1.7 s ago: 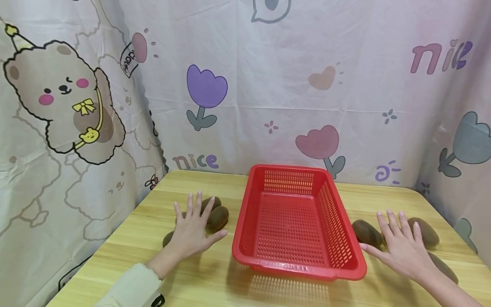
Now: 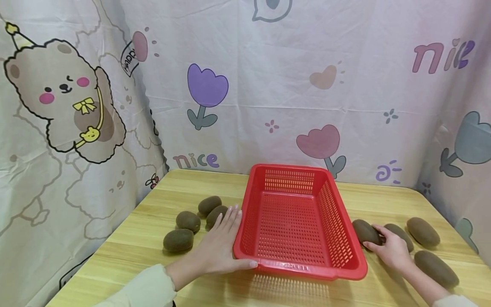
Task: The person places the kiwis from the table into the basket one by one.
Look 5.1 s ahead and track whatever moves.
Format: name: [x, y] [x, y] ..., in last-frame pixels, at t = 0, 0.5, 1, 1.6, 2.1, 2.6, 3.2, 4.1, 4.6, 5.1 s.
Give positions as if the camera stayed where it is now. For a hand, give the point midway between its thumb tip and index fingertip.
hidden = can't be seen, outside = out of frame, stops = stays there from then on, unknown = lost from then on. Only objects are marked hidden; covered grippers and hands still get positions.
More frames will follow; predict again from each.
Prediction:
brown kiwi: [367, 233] [366, 229] [368, 211] [358, 199] [335, 202] [303, 224] [287, 250] stops
right hand: [367, 237] [367, 231] [370, 216] [359, 204] [335, 206] [301, 228] [284, 256] [315, 211] [345, 208] [371, 217]

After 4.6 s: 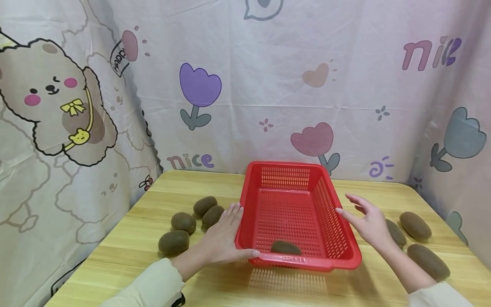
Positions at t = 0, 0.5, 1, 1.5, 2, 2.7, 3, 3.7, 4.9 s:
brown kiwi: [394, 234] [394, 234] [394, 234] [388, 228] [380, 228] [375, 218] [370, 212] [351, 204] [303, 238]
right hand: [340, 203] [366, 212] [380, 220] [383, 223] [378, 228] [370, 217] [365, 212] [346, 204] [296, 242]

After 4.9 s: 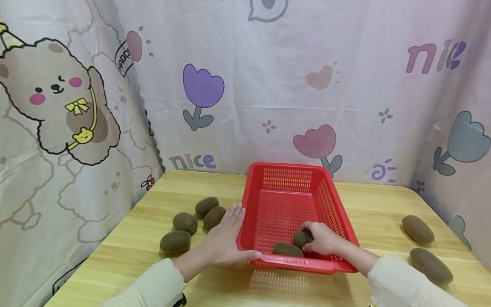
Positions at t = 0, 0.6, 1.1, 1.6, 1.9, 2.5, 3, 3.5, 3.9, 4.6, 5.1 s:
brown kiwi: [431, 266] [431, 266] [431, 266] [431, 266] [431, 266] [431, 266] [431, 266] [431, 266] [431, 265] [422, 255] [411, 243]
right hand: [298, 244] [300, 234] [317, 214] [341, 213] [356, 215] [389, 226] [416, 240] [433, 256] [434, 264] [423, 255] [410, 242]

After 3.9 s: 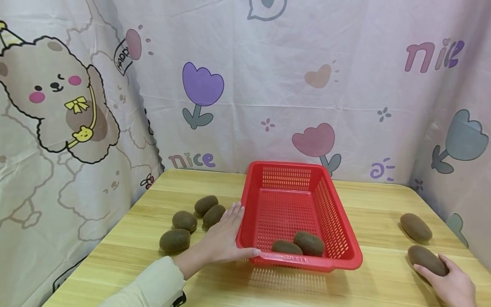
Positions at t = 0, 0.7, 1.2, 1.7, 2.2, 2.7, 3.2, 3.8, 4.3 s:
brown kiwi: [427, 262] [418, 252] [408, 240] [391, 227] [370, 211] [346, 202] [315, 204] [284, 222] [280, 229]
right hand: [431, 261] [420, 253] [408, 240] [391, 228] [368, 213] [341, 203] [309, 205] [278, 225] [275, 230]

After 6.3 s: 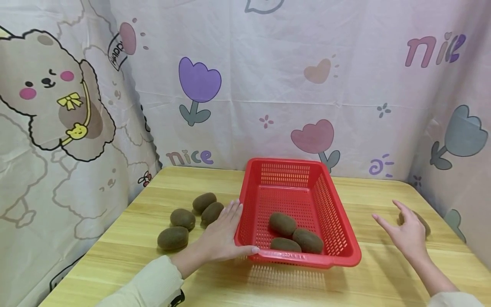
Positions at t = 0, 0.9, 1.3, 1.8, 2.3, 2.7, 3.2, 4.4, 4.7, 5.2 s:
brown kiwi: [417, 223] [417, 223] [414, 224] [413, 224] [409, 223] [399, 219] [385, 209] [346, 196] [326, 200] [303, 207]
right hand: [385, 209] [423, 219] [422, 223] [418, 226] [414, 225] [405, 221] [390, 212] [347, 199] [327, 203] [302, 211]

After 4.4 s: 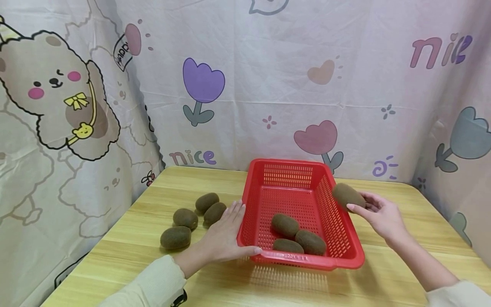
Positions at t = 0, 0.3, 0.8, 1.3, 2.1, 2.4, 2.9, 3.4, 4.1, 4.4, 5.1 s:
brown kiwi: [349, 198] [329, 201] [306, 208] [306, 219] [305, 223] stops
brown kiwi: [215, 214] [215, 214] [215, 214] [215, 214] [215, 214] [215, 214] [215, 214] [217, 214] [218, 216] [220, 216] [224, 198]
right hand: [350, 201] [331, 204] [305, 212] [307, 222] [312, 206] [325, 210] [336, 230] [339, 233] stops

